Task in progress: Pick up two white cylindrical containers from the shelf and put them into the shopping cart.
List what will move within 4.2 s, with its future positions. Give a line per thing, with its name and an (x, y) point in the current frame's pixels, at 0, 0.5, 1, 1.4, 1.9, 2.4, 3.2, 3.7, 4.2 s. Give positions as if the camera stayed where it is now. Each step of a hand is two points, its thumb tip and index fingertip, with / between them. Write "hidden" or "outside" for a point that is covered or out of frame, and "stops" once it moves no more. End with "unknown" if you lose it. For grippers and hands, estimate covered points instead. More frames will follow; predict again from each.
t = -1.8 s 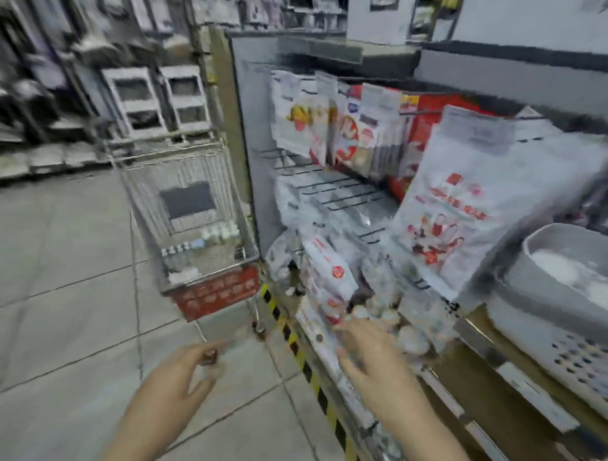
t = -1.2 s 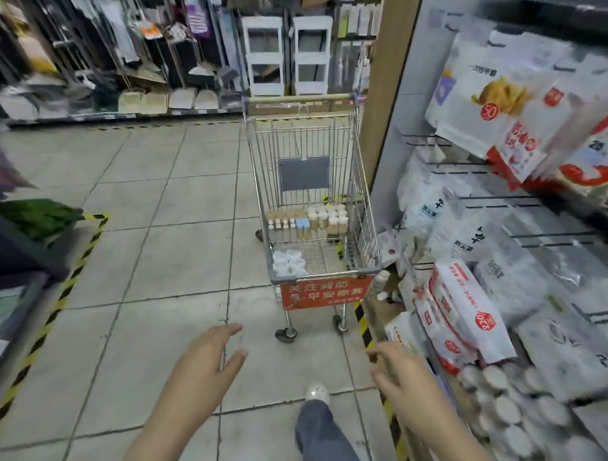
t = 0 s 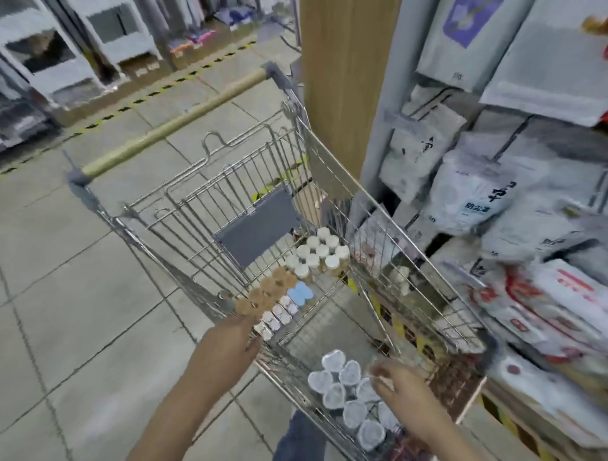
white cylindrical container: (333, 361) (333, 361) (333, 361) (333, 361) (336, 354) (362, 351) (430, 364) outside hidden
white cylindrical container: (320, 381) (320, 381) (320, 381) (320, 381) (320, 381) (321, 385) (350, 306) outside hidden
left hand: (260, 332)/(262, 314) (281, 307)/(279, 305) (289, 298)/(289, 292) (291, 305)/(289, 295) (312, 325)/(308, 326) (340, 373)/(323, 380) (359, 310)/(344, 290) outside/(594, 395) unknown
right hand: (371, 378)/(366, 370) (327, 337)/(323, 335) (308, 302)/(312, 290) (313, 346)/(322, 333) (329, 343)/(329, 344) (363, 338)/(357, 340) (450, 359)/(437, 359) outside unknown

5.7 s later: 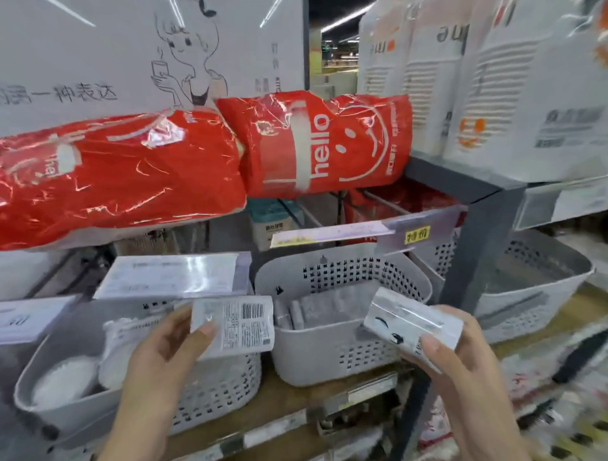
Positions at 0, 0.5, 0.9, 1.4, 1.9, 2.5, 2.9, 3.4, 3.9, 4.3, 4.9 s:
white cylindrical container: (412, 328) (359, 293) (346, 303) (339, 306) (338, 306) (336, 308) (335, 307) hidden hidden hidden hidden
white cylindrical container: (233, 325) (292, 299) (304, 314) (300, 311) (293, 302) (293, 316) (299, 316) hidden hidden hidden hidden
left hand: (216, 324)/(209, 307) (307, 306)/(294, 270) (315, 321)/(305, 289) (288, 309)/(302, 287) (302, 309)/(290, 274) (308, 307)/(302, 280) (284, 313)/(276, 289) outside unknown
right hand: (427, 356)/(419, 311) (348, 304)/(349, 272) (331, 316)/(321, 286) (331, 313)/(318, 291) (332, 313)/(320, 289) (330, 317)/(317, 275) (334, 308)/(321, 287) outside unknown

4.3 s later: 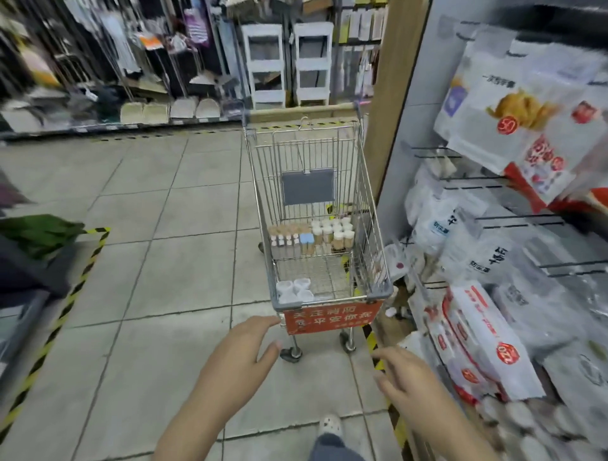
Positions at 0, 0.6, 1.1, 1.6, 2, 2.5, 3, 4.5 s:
white cylindrical container: (302, 284) (302, 284) (302, 284) (301, 284) (299, 291) (322, 283) (340, 263) outside
white cylindrical container: (285, 287) (285, 287) (285, 287) (288, 285) (290, 288) (296, 269) (303, 249) outside
left hand: (280, 334)/(283, 307) (246, 248)/(247, 238) (283, 245)/(284, 247) (285, 269)/(286, 268) (286, 273)/(285, 273) (289, 290)/(285, 286) (306, 247)/(302, 235) outside
right hand: (370, 367)/(363, 350) (308, 267)/(306, 261) (303, 276)/(308, 273) (299, 282)/(307, 274) (295, 287)/(301, 278) (316, 275)/(326, 269) (331, 260)/(343, 251) unknown

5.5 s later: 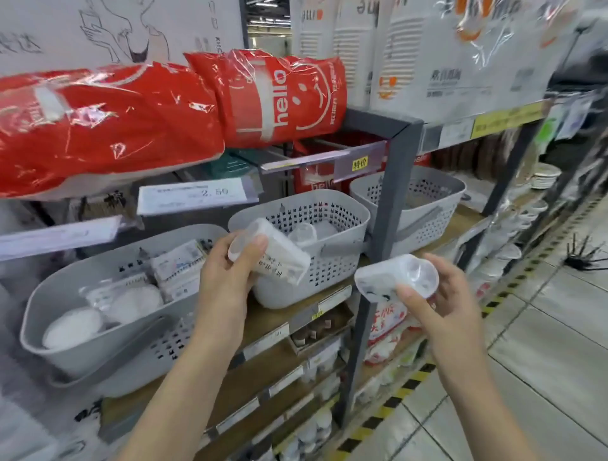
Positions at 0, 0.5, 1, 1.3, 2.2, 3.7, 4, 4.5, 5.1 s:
white cylindrical container: (396, 278) (358, 204) (351, 206) (351, 207) hidden hidden hidden hidden hidden
white cylindrical container: (271, 252) (284, 200) (309, 214) (316, 224) (299, 234) hidden hidden hidden hidden
left hand: (275, 240)/(260, 234) (284, 185)/(269, 193) (327, 202)/(305, 200) (333, 219)/(315, 216) (304, 219)/(298, 211) unknown
right hand: (400, 290)/(419, 258) (343, 220)/(354, 188) (352, 224)/(346, 203) (345, 225)/(340, 210) (334, 216)/(319, 203) unknown

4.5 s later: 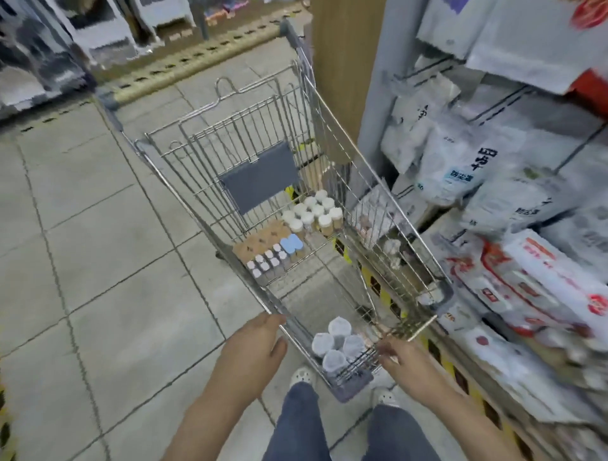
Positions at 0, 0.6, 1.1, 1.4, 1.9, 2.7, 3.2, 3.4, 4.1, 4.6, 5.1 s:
white cylindrical container: (339, 329) (339, 329) (336, 329) (346, 314) (371, 287) (532, 336) outside hidden hidden hidden hidden
white cylindrical container: (322, 344) (322, 344) (322, 323) (321, 311) (321, 288) (345, 222) outside outside hidden hidden hidden
left hand: (284, 327)/(288, 304) (322, 332)/(319, 333) (323, 337)/(319, 333) (332, 338)/(323, 335) (330, 297)/(314, 277) (362, 208)/(346, 187) outside unknown
right hand: (379, 357)/(372, 354) (357, 337)/(356, 328) (341, 334)/(337, 316) (342, 322)/(347, 306) (365, 297)/(375, 281) (530, 348)/(557, 333) unknown

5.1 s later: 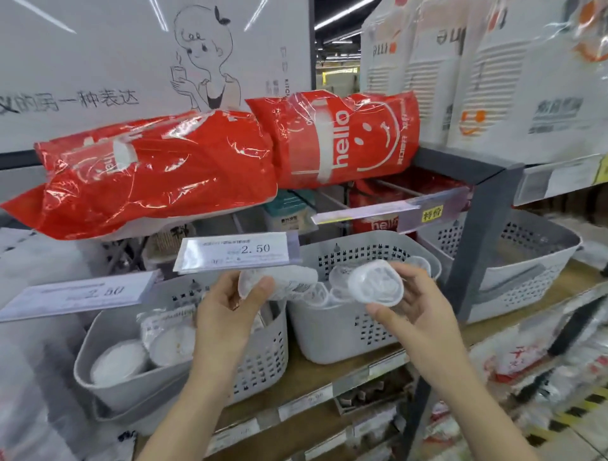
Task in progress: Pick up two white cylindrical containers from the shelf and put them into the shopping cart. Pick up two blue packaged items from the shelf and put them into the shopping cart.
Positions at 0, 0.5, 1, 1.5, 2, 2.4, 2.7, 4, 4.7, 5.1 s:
white cylindrical container: (373, 283) (348, 253) (332, 271) (329, 273) (331, 271) hidden hidden hidden hidden hidden
white cylindrical container: (278, 283) (305, 251) (298, 271) (296, 272) (298, 271) (298, 271) hidden hidden hidden hidden
left hand: (269, 276)/(263, 264) (320, 254)/(300, 234) (307, 276)/(296, 257) (299, 266)/(297, 253) (290, 285)/(286, 266) outside unknown
right hand: (364, 309)/(378, 271) (346, 267)/(343, 237) (334, 268)/(326, 254) (333, 266)/(325, 251) (336, 265)/(332, 264) (173, 445)/(157, 438) outside unknown

